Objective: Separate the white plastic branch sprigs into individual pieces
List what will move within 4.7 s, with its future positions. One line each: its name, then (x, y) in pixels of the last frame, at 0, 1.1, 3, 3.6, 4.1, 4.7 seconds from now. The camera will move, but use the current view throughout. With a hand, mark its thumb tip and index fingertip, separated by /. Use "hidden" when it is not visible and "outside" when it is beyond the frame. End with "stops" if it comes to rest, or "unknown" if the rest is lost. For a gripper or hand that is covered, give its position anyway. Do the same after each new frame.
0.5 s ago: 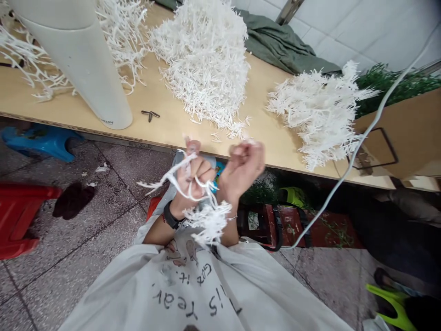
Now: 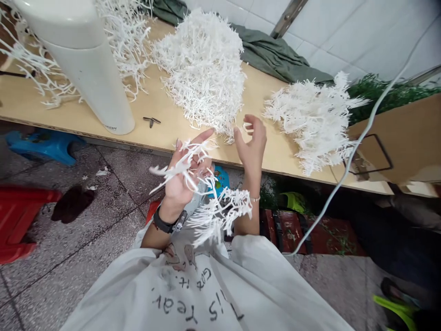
white plastic branch sprig: (207, 191) (232, 198) (232, 200) (220, 177) (221, 186) (214, 194)
left hand: (182, 134)/(211, 133) (218, 190)/(226, 170) (230, 175)/(217, 189) (219, 161)/(212, 179) (224, 165)/(214, 185) (199, 161)/(193, 187)
right hand: (234, 127)/(241, 118) (255, 187)/(251, 199) (315, 165)/(299, 181) (243, 159)/(234, 158) (242, 170)/(230, 180) (399, 151)/(347, 146)

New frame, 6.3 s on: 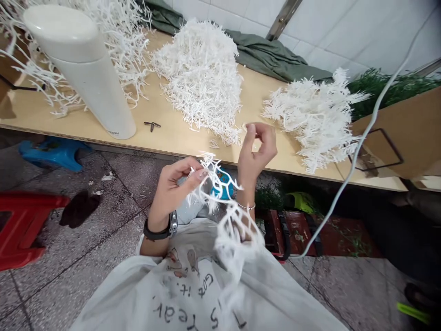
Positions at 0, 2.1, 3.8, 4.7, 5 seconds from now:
white plastic branch sprig: (222, 204) (262, 241) (222, 221) (222, 205) (219, 224)
left hand: (205, 173)/(201, 179) (210, 164)/(196, 191) unknown
right hand: (250, 126)/(245, 125) (283, 189)/(261, 205) (248, 186)/(247, 207) (243, 171)/(244, 191) (244, 193)/(241, 210)

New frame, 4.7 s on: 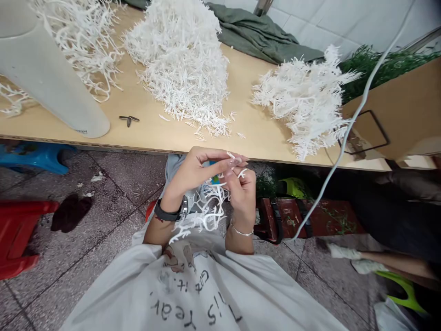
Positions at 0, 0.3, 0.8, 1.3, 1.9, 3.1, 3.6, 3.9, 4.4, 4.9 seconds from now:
white plastic branch sprig: (205, 207) (203, 227) (203, 195) (208, 196) (203, 203) (215, 207) (206, 211) (209, 215) (215, 213) (216, 200)
left hand: (243, 170)/(248, 166) (205, 128)/(208, 135) (199, 109)/(211, 113) (232, 168)/(228, 175) (223, 154)/(239, 151) (247, 193)/(257, 158) (238, 165)/(259, 157) (221, 151)/(240, 171) (212, 123)/(205, 118) (204, 102)/(190, 87)
right hand: (226, 168)/(230, 189) (228, 193)/(228, 209) (236, 164)/(230, 184) (263, 161)/(251, 185) (219, 176)/(212, 184) (250, 172)/(236, 179) (229, 173)/(222, 191) (220, 179)/(218, 197) (240, 177)/(233, 197) (246, 163)/(236, 185)

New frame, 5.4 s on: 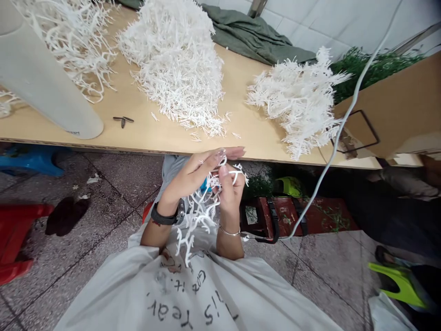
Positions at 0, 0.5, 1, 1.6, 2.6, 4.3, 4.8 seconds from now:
white plastic branch sprig: (203, 207) (212, 219) (207, 206) (273, 215) (217, 217) (207, 202) (208, 168)
right hand: (222, 166)/(215, 185) (234, 180)/(222, 192) (223, 170)/(217, 190) (283, 174)/(259, 194) (237, 171)/(228, 193) (237, 170)/(227, 139) (260, 173)/(262, 152)

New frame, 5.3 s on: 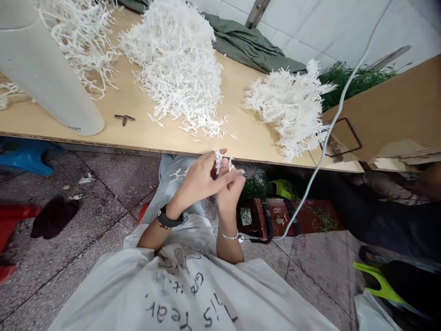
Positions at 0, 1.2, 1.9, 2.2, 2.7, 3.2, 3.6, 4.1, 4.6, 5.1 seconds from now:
white plastic branch sprig: (220, 164) (221, 170) (226, 169) (225, 184) (215, 172) (217, 182) (224, 165) (351, 111) hidden hidden
left hand: (235, 169)/(229, 156) (212, 112)/(214, 120) (237, 147)/(244, 156) (204, 126)/(229, 130) (214, 114)/(213, 108) (228, 125)/(237, 144) (222, 125)/(216, 125) (213, 126)/(198, 105) (201, 135)/(193, 106) (196, 119)/(177, 101)
right hand: (222, 165)/(217, 178) (236, 159)/(224, 180) (232, 154)/(221, 171) (246, 161)/(235, 186) (231, 153)/(223, 175) (237, 154)/(229, 176) (262, 157)/(251, 159) (375, 116)/(401, 88) unknown

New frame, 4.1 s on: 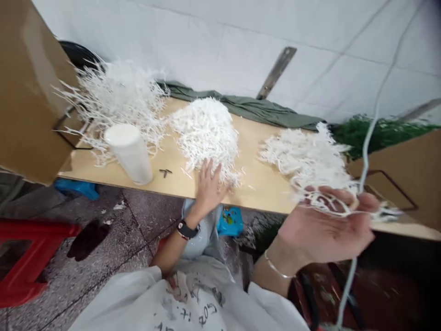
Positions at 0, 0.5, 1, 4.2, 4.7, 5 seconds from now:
white plastic branch sprig: hidden hidden hidden (251, 195) (237, 212) (234, 216)
left hand: (232, 183)/(220, 164) (222, 186)/(216, 164) (218, 174)/(204, 160) (240, 205)/(241, 178) (235, 208)/(238, 212) (235, 213)/(244, 205)
right hand: (355, 209)/(359, 197) (108, 38)/(122, 71) (157, 114)/(161, 123) (263, 219)/(267, 198) (264, 225)/(248, 215) (234, 217)/(230, 217)

